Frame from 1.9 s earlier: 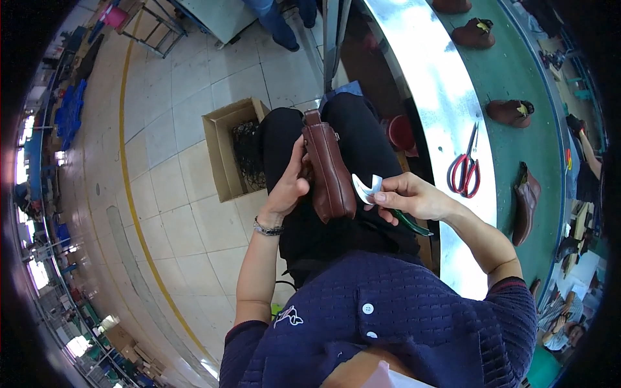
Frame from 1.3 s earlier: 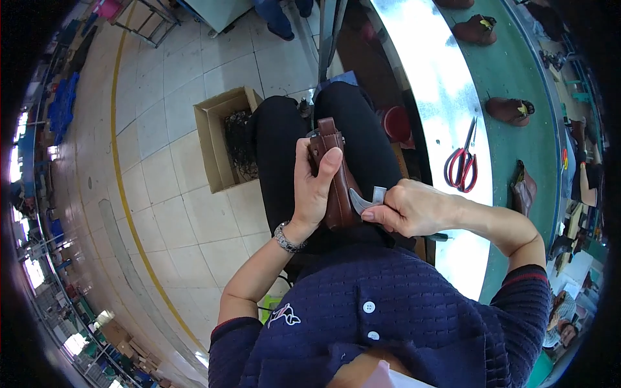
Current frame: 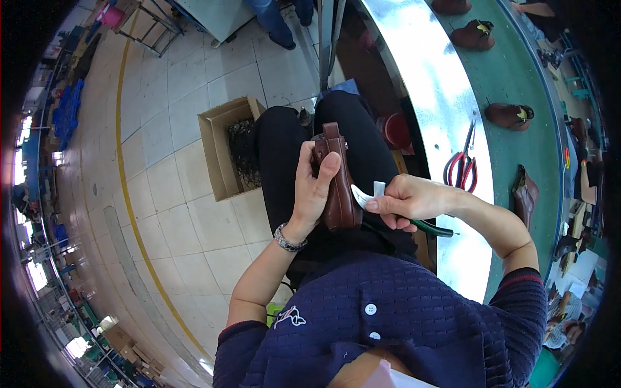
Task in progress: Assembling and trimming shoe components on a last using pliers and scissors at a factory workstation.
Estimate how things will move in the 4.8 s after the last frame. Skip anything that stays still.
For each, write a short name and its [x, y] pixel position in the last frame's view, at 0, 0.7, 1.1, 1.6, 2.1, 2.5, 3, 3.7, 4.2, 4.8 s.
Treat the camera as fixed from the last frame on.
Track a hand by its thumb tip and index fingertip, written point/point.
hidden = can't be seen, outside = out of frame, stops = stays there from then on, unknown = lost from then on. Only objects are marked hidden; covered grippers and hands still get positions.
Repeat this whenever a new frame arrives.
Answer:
green-handled lasting pliers: [393, 210] [387, 204] [394, 197] [389, 216] [447, 139] stops
brown leather boot on a last: [339, 179] [336, 176] [337, 159] [334, 179] [349, 199] [347, 191] [379, 124] [524, 165] stops
brown leather boot on a last: [509, 116] [509, 116] [509, 116] [509, 116] [509, 116] [509, 116] [509, 116] [509, 116] [524, 133] [351, 187]
left hand: [333, 152]/[333, 150] [333, 147]/[331, 148] [328, 128]/[330, 138] [290, 140]/[319, 132] [317, 128]/[359, 163] [334, 102]/[379, 131] [370, 64]/[394, 76] [353, 92]/[370, 94] [401, 149]/[397, 103] [348, 213]/[314, 147]
right hand: [366, 202]/[402, 228] [357, 202]/[398, 225] [367, 181]/[393, 215] [368, 218]/[397, 231] [442, 147]/[447, 135] [406, 136]/[401, 129] [426, 187]/[429, 151] [504, 123]/[515, 124] [553, 129]/[552, 138] [376, 217]/[376, 196]

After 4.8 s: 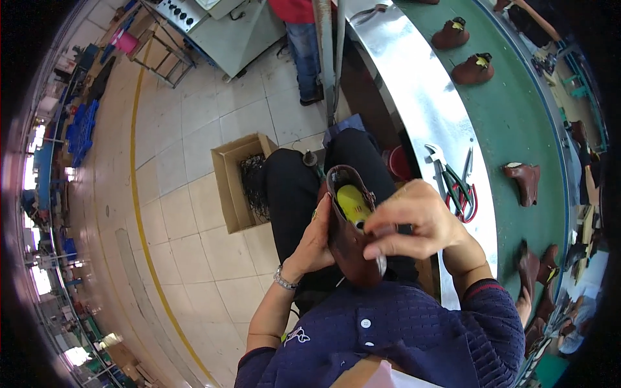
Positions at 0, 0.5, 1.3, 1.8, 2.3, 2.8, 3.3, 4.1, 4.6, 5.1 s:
green-handled lasting pliers: [446, 175] [446, 175] [446, 175] [446, 175] [446, 175] [446, 175] [446, 175] [435, 167] [339, 156] [335, 149]
brown leather boot on a last: [351, 225] [326, 191] [329, 183] [342, 182] [325, 175] [321, 173] [293, 189] [322, 191] [325, 185] [323, 185]
left hand: [352, 248]/[319, 188] [344, 235]/[304, 170] [323, 171]/[319, 154] [341, 172]/[314, 173] [317, 207]/[307, 173] [325, 225]/[303, 182] [285, 222]/[285, 194] [302, 164]/[307, 158] [304, 142]/[296, 131] [296, 139]/[297, 133]
right hand: [370, 252]/[370, 234] [308, 155]/[314, 162] [346, 190]/[349, 155] [368, 177]/[364, 152] [360, 207]/[351, 180] [356, 213]/[347, 183] [334, 234]/[325, 197] [429, 151]/[424, 144] [340, 164]/[339, 137] [329, 161]/[329, 137]

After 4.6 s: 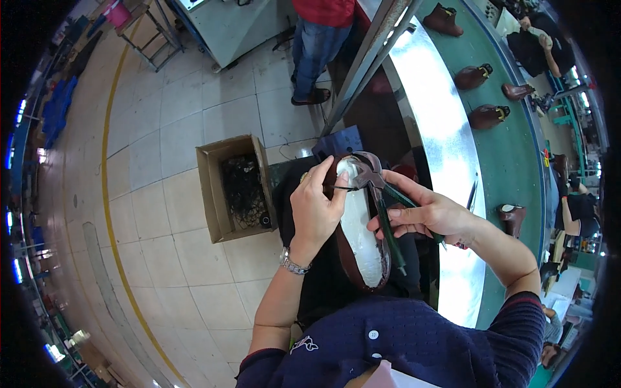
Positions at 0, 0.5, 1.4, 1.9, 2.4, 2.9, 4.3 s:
green-handled lasting pliers: [386, 199] [381, 191] [386, 193] [384, 193] [385, 185] [391, 136] [415, 167]
brown leather boot on a last: [362, 223] [362, 224] [361, 223] [361, 226] [360, 226] [360, 224] [348, 228]
left hand: [343, 174]/[333, 158] [335, 169]/[333, 160] [325, 194]/[340, 163] [323, 193]/[338, 165] [324, 193]/[341, 165] [333, 191]/[340, 169] [357, 233]/[335, 201]
right hand: [392, 210]/[381, 173] [381, 206]/[371, 173] [401, 211]/[380, 174] [389, 211]/[378, 172] [403, 203]/[383, 161] [387, 183]/[382, 120] [394, 198]/[398, 146]

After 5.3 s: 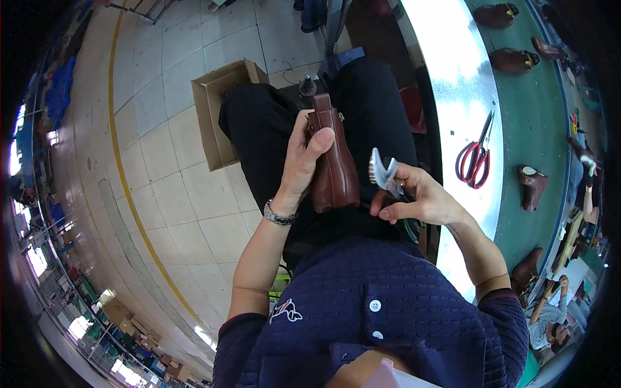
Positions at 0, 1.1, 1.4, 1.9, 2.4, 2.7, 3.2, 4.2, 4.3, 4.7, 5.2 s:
green-handled lasting pliers: [394, 189] [463, 131] stops
brown leather boot on a last: [332, 157] [356, 128] [364, 130] [369, 136] [389, 149] [434, 84] [457, 10] [447, 18] stops
brown leather boot on a last: [513, 60] [513, 60] [513, 60] [513, 60] [513, 60] [513, 60] [513, 60] [510, 77] [511, 83] [385, 121] [328, 120]
left hand: [328, 131]/[331, 118] [373, 147]/[355, 89] [391, 134]/[377, 96] [393, 136]/[387, 110] [412, 139]/[399, 104] [416, 134]/[425, 61] [370, 74]/[364, 50] [339, 123]/[337, 99] [370, 130]/[370, 83] [380, 189]/[367, 94] [347, 182]/[313, 117]
right hand: [384, 214]/[377, 191] [389, 112]/[393, 77] [402, 87]/[400, 67] [408, 97]/[408, 69] [453, 83]/[463, 91] [525, 83]/[508, 70] outside [542, 72]/[541, 78] [565, 82]/[558, 85] [447, 46]/[442, 73] [377, 112]/[368, 81]

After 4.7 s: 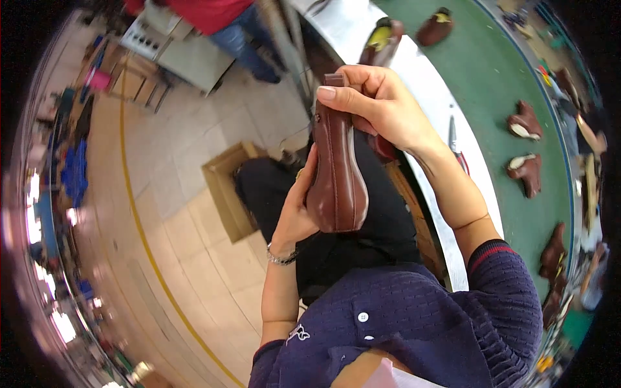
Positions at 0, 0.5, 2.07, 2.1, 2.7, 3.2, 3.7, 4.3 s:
green-handled lasting pliers: [423, 140] [423, 140] [423, 140] [423, 140] [423, 140] [423, 140] [423, 140] [420, 128]
brown leather boot on a last: [336, 160] [306, 174] [325, 172] [334, 175] [362, 199] [343, 195] [315, 191] [315, 191]
left hand: [347, 214]/[314, 145] [326, 218]/[289, 175] [306, 182]/[308, 161] [322, 183]/[311, 158] [363, 202]/[345, 177] [330, 204]/[331, 170] [328, 240]/[305, 188] [331, 231]/[301, 194]
right hand: [320, 92]/[332, 110] [323, 156]/[314, 135] [366, 180]/[343, 158] [375, 167]/[348, 150] [382, 207]/[378, 187] [348, 240]/[349, 185] [335, 228]/[318, 182] [415, 121]/[414, 114]

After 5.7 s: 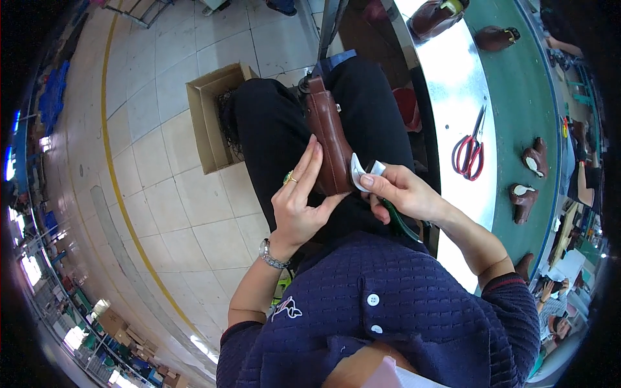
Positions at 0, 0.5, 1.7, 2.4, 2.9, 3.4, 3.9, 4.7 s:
green-handled lasting pliers: [380, 194] [373, 193] [394, 188] [417, 199] [453, 198] [441, 196] [438, 168] [429, 158]
brown leather boot on a last: [329, 141] [331, 141] [340, 155] [362, 192] [328, 113] [276, 116] [284, 95] [288, 100]
left hand: [342, 188]/[322, 143] [339, 191]/[320, 147] [347, 203]/[335, 165] [350, 222]/[342, 161] [318, 150]/[308, 114] [270, 91]/[271, 84] [274, 78]/[267, 78] [276, 48]/[279, 35]
right hand: [364, 176]/[366, 205] [361, 200]/[371, 185] [366, 182]/[373, 187] [407, 210]/[411, 179] [444, 192]/[450, 192] [434, 194]/[437, 182] [418, 170]/[430, 137] [404, 165]/[422, 121]

